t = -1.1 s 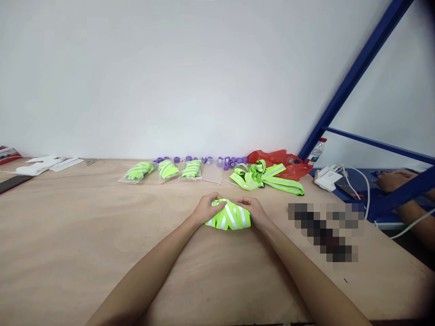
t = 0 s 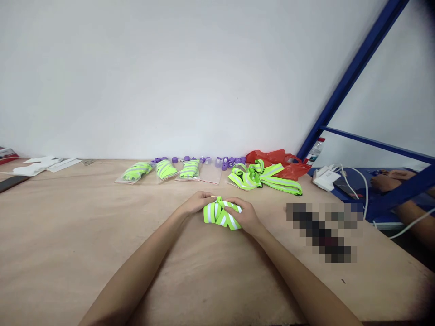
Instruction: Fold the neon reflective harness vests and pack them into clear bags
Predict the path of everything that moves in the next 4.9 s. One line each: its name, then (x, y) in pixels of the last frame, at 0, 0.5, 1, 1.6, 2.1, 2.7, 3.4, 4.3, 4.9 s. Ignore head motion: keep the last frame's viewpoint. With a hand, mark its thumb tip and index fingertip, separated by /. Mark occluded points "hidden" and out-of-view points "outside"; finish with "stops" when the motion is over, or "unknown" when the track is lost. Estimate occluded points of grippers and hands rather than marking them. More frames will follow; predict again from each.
neon reflective harness vest: (222, 214) (224, 213) (224, 215) (231, 217) (232, 218) (225, 214) (220, 209) (221, 206) (222, 203)
left hand: (219, 197)/(219, 204) (219, 206)/(224, 202) (220, 197)/(220, 201) (222, 203)/(225, 205) (230, 220)/(232, 204) (224, 220)/(227, 208) (220, 204)/(221, 195) (221, 201)/(217, 195) (222, 202)/(219, 194)
right hand: (225, 207)/(224, 202) (227, 205)/(225, 201) (226, 206)/(225, 203) (227, 207)/(225, 203) (230, 206)/(225, 201) (219, 221)/(220, 201) (219, 218)/(214, 203) (218, 220)/(216, 195) (223, 213)/(219, 192)

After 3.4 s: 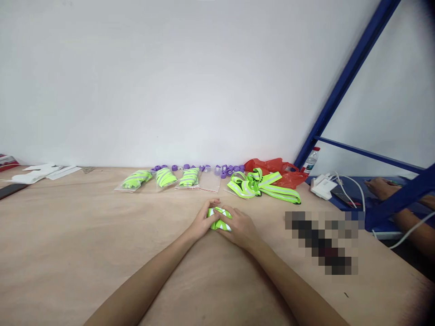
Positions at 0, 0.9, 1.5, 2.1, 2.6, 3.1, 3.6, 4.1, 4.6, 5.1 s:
neon reflective harness vest: (220, 218) (220, 215) (221, 212) (221, 213) (222, 212) (224, 214) (219, 205) (217, 199) (231, 216) (225, 214)
left hand: (219, 213)/(220, 203) (220, 210)/(216, 204) (221, 210)/(218, 203) (221, 211)/(218, 203) (222, 208)/(218, 202) (218, 207)/(213, 200) (212, 199)/(205, 193) (210, 193)/(202, 189) (225, 208)/(219, 201) (223, 210)/(221, 202)
right hand: (219, 228)/(214, 212) (217, 229)/(215, 204) (222, 222)/(218, 201) (224, 221)/(220, 199) (223, 220)/(221, 199) (244, 200)/(237, 196) (230, 219)/(225, 203) (230, 217)/(230, 217) (238, 210)/(240, 209) (224, 219)/(226, 198)

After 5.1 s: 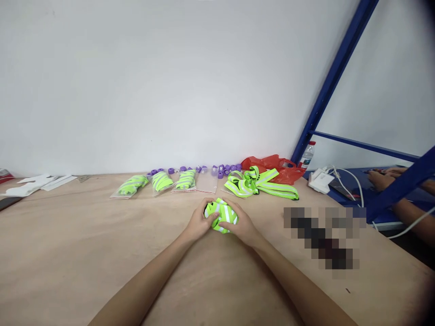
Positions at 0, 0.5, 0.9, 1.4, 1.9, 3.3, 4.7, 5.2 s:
neon reflective harness vest: (221, 215) (221, 215) (217, 216) (218, 214) (218, 214) (221, 215) hidden (254, 205)
clear zip bag: (207, 183) (207, 183) (207, 183) (207, 183) (207, 183) (215, 189) (210, 251) (220, 218)
left hand: (219, 211)/(217, 203) (220, 212)/(216, 205) (217, 211)/(212, 205) (223, 213)/(216, 207) (223, 213)/(219, 206) (212, 194)/(215, 195) (196, 289)/(217, 230) (195, 220)/(191, 222)
right hand: (221, 220)/(222, 198) (224, 215)/(221, 205) (216, 230)/(216, 203) (222, 220)/(219, 203) stops

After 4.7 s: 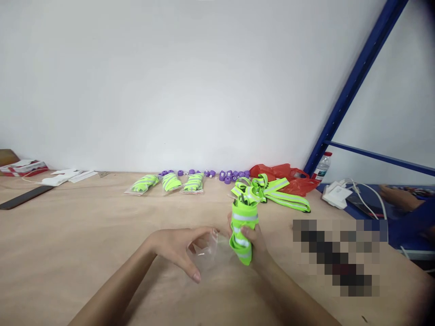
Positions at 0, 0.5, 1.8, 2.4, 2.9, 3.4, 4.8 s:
neon reflective harness vest: hidden (260, 213) (248, 218) (231, 227) (233, 226) (237, 217) (218, 241)
clear zip bag: (212, 251) (224, 222) (218, 234) (206, 276) (213, 281) (181, 224) (183, 236)
left hand: (197, 286)/(221, 233) (200, 221)/(196, 223) (198, 209)/(203, 220) (209, 233)/(230, 255) (218, 236)/(236, 255) (199, 224)/(193, 181) (207, 256)/(219, 212)

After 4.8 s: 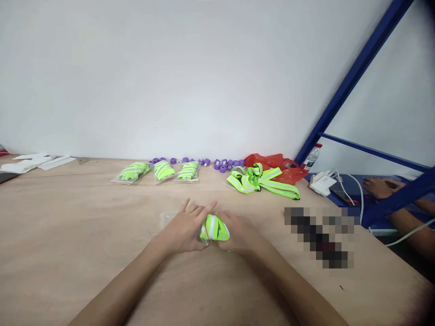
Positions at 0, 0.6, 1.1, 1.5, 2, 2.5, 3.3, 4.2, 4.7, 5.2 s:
neon reflective harness vest: (215, 229) (217, 234) (222, 239) (222, 235) (223, 238) (219, 237) (206, 243) (212, 229) (211, 224) (207, 226)
clear zip bag: (182, 226) (178, 223) (190, 226) (192, 228) (193, 231) (194, 229) (175, 262) (177, 252) (181, 241) (184, 235)
left hand: (206, 244)/(218, 202) (203, 254)/(212, 213) (215, 262)/(224, 222) (221, 265)/(225, 218) (221, 251)/(225, 219) (215, 256)/(218, 211) (206, 246)/(198, 247) (210, 235)/(211, 228) (212, 235)/(215, 220) (207, 239)/(207, 220)
right hand: (221, 241)/(212, 216) (224, 247)/(211, 226) (228, 253)/(216, 233) (223, 248)/(215, 226) (220, 244)/(210, 226) (218, 244)/(212, 229) (213, 255)/(201, 231) (218, 241)/(212, 210) (218, 228)/(213, 214) (215, 232)/(207, 219)

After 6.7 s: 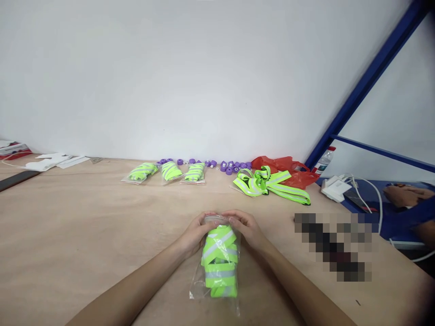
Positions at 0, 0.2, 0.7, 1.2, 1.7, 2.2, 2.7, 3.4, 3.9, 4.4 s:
neon reflective harness vest: (220, 260) (219, 263) (217, 271) (216, 258) (217, 256) (216, 256) (215, 267) stops
clear zip bag: (217, 264) (217, 265) (215, 271) (214, 258) (215, 256) (215, 255) (213, 267) stops
left hand: (222, 221)/(219, 215) (222, 222)/(218, 215) (221, 227)/(218, 214) (214, 212)/(211, 208) (213, 214)/(210, 207) (214, 214)/(218, 219) (218, 219)/(217, 224) (219, 221)/(217, 225) stops
right hand: (228, 218)/(221, 217) (229, 219)/(221, 212) (227, 229)/(218, 218) (229, 217)/(228, 209) (228, 215)/(229, 224) (228, 215)/(229, 223) (223, 220)/(222, 226) stops

